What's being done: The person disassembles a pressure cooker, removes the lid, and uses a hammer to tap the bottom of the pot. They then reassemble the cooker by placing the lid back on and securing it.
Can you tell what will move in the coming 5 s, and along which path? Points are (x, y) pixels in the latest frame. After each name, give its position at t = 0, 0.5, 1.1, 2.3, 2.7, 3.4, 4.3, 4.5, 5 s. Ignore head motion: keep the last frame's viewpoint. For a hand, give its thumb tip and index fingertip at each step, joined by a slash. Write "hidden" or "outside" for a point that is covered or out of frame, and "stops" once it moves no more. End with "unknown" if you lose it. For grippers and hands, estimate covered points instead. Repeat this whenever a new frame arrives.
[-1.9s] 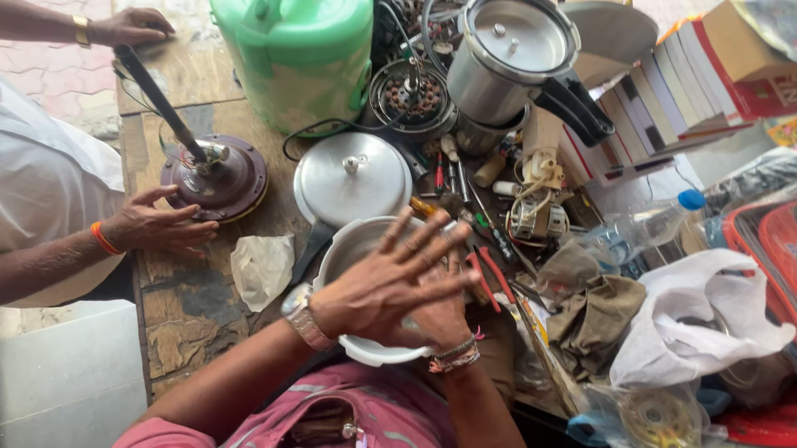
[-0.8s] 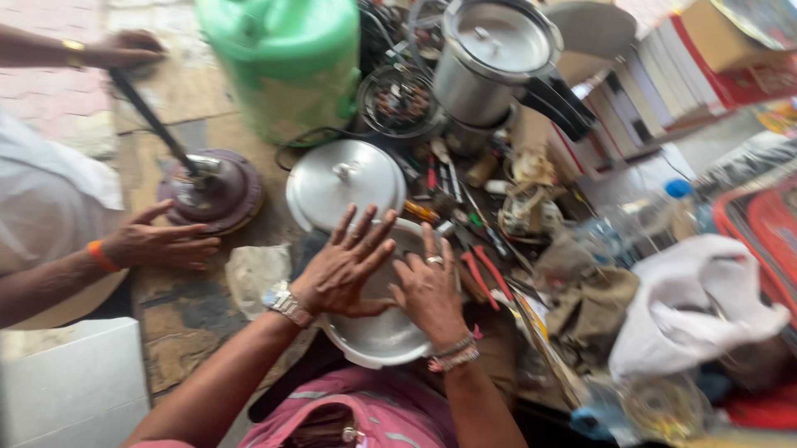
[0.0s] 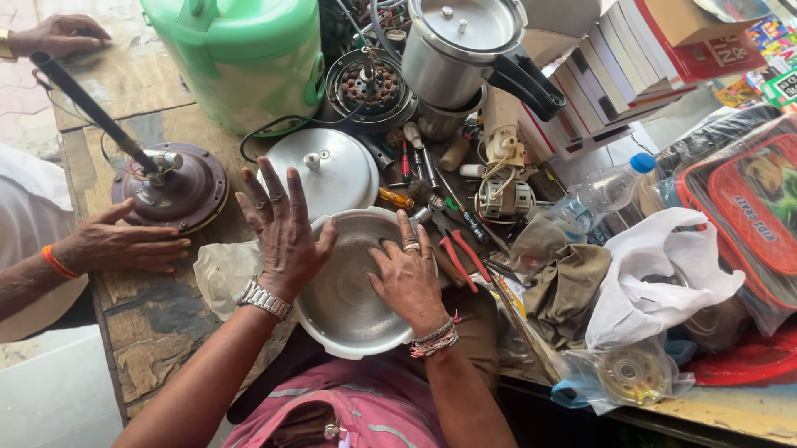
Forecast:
left hand: (335, 223)/(292, 169) (340, 238)/(335, 187) (324, 231)/(330, 189) (330, 237)/(331, 190) (331, 238)/(329, 200) (337, 239)/(331, 205) stops
right hand: (370, 278)/(372, 249) (366, 263)/(376, 218) (386, 250)/(464, 211) (350, 298)/(395, 252) (356, 280)/(352, 251) (358, 282)/(356, 252) (359, 278)/(369, 248) (366, 272)/(377, 272) (367, 268)/(375, 265)

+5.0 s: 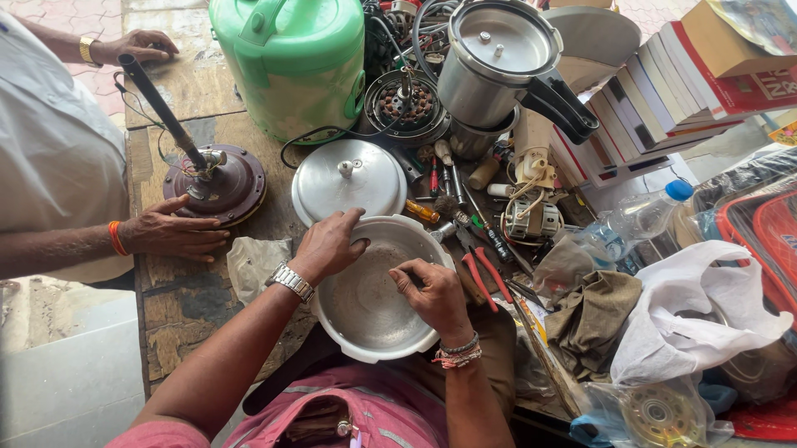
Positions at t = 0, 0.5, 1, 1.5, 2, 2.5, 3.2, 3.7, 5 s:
left hand: (366, 244)/(362, 213) (367, 244)/(362, 209) (365, 243)/(360, 208) (365, 244)/(361, 210) (365, 244)/(361, 210) (365, 244)/(362, 212) (368, 241)/(362, 210) (368, 242)/(362, 210) (330, 211)/(317, 189)
right hand: (390, 273)/(399, 271) (378, 285)/(395, 240) (390, 272)/(394, 261) (387, 274)/(392, 262) (387, 274)/(392, 262) (387, 274)/(391, 262) (387, 275)/(394, 261) (389, 274)/(394, 262) (454, 293)/(460, 281)

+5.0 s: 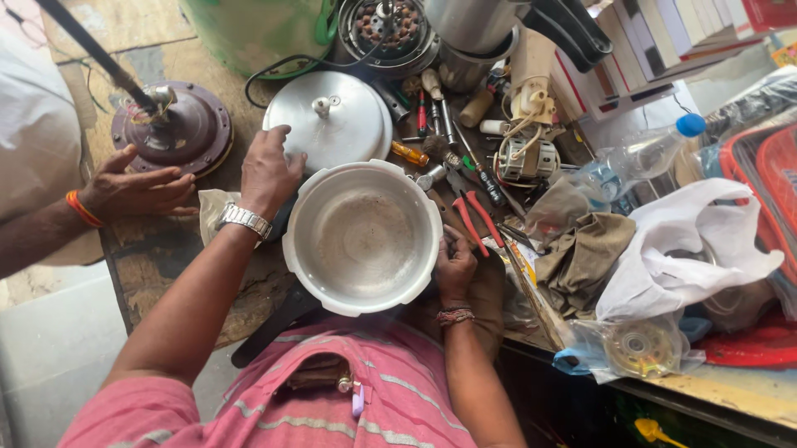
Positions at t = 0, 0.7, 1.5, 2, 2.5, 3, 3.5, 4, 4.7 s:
aluminium pressure cooker pot: (362, 238) (362, 238) (370, 229) (347, 158) (342, 144) (342, 144) (358, 133) (353, 138) (346, 138)
aluminium pressure cooker lid with black handle: (327, 124) (327, 124) (324, 101) (306, 22) (454, 81) (549, 113) (368, 109) (357, 116) (347, 118)
left hand: (304, 153)/(287, 127) (290, 187)/(284, 180) (290, 175)/(286, 172) (287, 162)/(279, 142) (398, 235)/(382, 186) (316, 228)/(309, 219) (367, 208)/(359, 218) (369, 214)/(363, 221) (320, 76)/(291, 36)
right hand: (443, 237)/(449, 225) (440, 238)/(444, 230) (403, 308)/(408, 262) (418, 192)/(396, 178) (379, 211)/(391, 196) (465, 225)/(489, 206) (408, 198)/(429, 183) (388, 208)/(423, 181) (442, 211)/(459, 127)

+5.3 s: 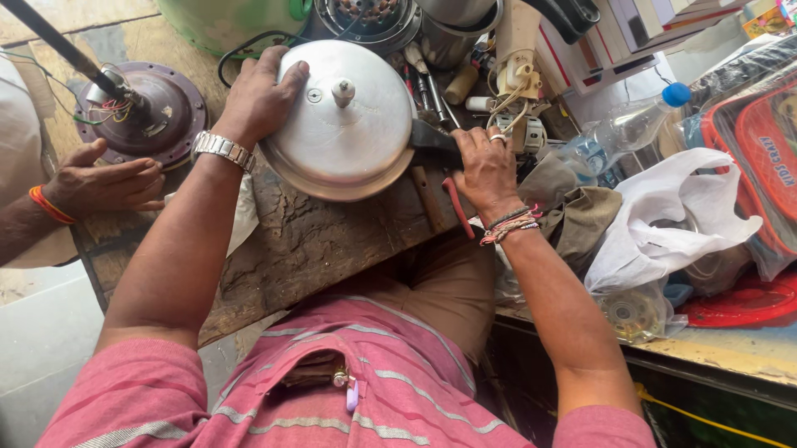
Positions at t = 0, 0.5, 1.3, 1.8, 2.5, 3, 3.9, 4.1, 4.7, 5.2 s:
aluminium pressure cooker pot: (341, 134) (337, 139) (336, 142) (341, 151) (341, 151) (341, 153) (337, 156) (335, 159) (336, 156) (329, 161)
aluminium pressure cooker lid with black handle: (341, 117) (337, 123) (335, 129) (340, 138) (339, 139) (341, 141) (336, 145) stops
left hand: (303, 69)/(282, 50) (295, 70)/(282, 53) (371, 228)/(354, 182) (363, 125)/(334, 118) (370, 127)/(341, 110) (301, 107)/(294, 101) (345, 124)/(348, 110) (343, 129)/(338, 112) (348, 129)/(352, 118) (346, 137)/(350, 115)
right hand: (461, 170)/(457, 132) (454, 171)/(457, 152) (400, 249)/(418, 220) (403, 259)/(421, 228) (402, 259)/(421, 228) (401, 260)/(421, 227) (400, 261)/(419, 230) (401, 262)/(419, 233) (405, 264)/(422, 233) (417, 264)/(427, 232)

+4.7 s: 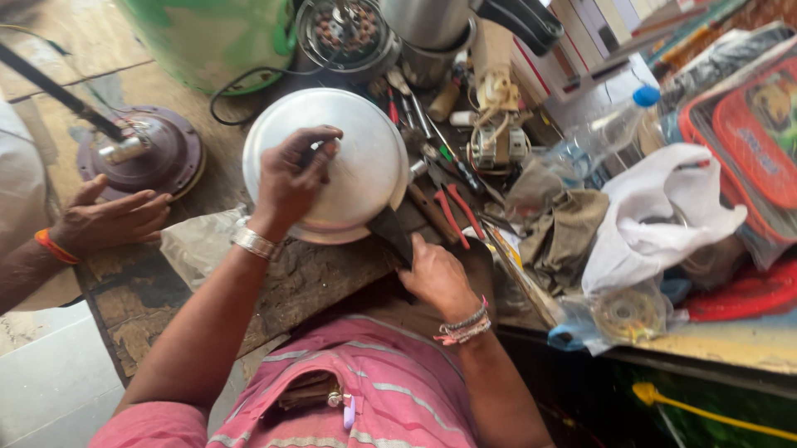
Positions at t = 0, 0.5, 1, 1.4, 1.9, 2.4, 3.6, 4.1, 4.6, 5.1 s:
aluminium pressure cooker lid with black handle: (326, 163) (324, 167) (324, 167) (324, 167) (321, 168) (318, 169) (308, 171) (310, 175) (316, 170) (316, 170)
red-handled pliers: (450, 202) (450, 202) (445, 198) (446, 190) (418, 167) (379, 151) (369, 166) (372, 175) (451, 218) (436, 198)
left hand: (335, 148)/(339, 136) (335, 155)/(336, 134) (335, 164)/(309, 115) (335, 161)/(319, 112) (328, 164)/(326, 108) (329, 166)/(331, 126) (324, 162)/(321, 131) (324, 168)/(323, 138) (306, 158)/(302, 131) (253, 143)/(288, 145)
right hand: (403, 274)/(417, 242) (414, 272)/(422, 241) (451, 226)/(458, 203) (454, 220)/(455, 207) (455, 199)/(440, 179) (428, 175)/(405, 157) (407, 187)/(392, 170) (406, 198)/(397, 179) (450, 251)/(459, 233) (435, 223)/(440, 210)

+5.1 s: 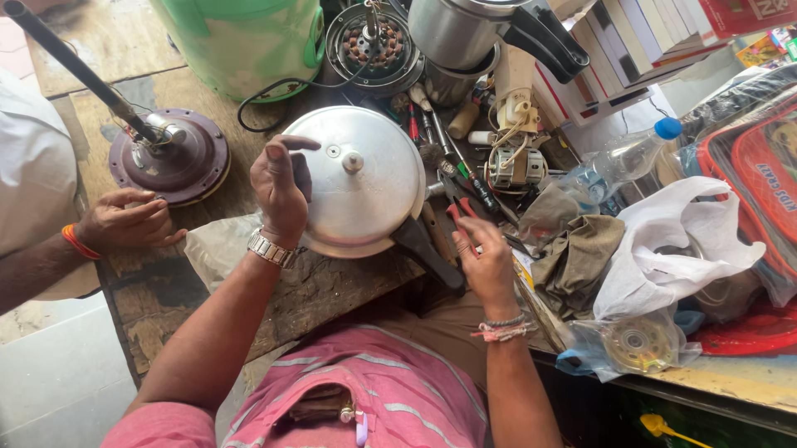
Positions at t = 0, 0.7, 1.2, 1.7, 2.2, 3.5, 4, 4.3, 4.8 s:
aluminium pressure cooker pot: (349, 189) (348, 192) (348, 195) (359, 196) (342, 196) (361, 187) (342, 192) (349, 177) (342, 167)
aluminium pressure cooker lid with black handle: (349, 179) (346, 183) (347, 186) (358, 191) (320, 249) (328, 230) (342, 181) (348, 166) (340, 156)
left hand: (287, 145)/(318, 149) (368, 175)/(352, 157) (368, 176)/(351, 160) (358, 200)/(332, 141) (223, 144)/(267, 166) (249, 160)/(277, 136) (265, 176)/(250, 153) (330, 247)/(360, 247) (359, 254)/(384, 251)
right hand: (455, 234)/(461, 221) (415, 272)/(431, 240) (414, 274)/(432, 245) (419, 293)/(416, 266) (413, 305)/(429, 255) (403, 316)/(413, 276) (380, 286)/(384, 286) (364, 276)/(398, 233) (366, 281)/(391, 232)

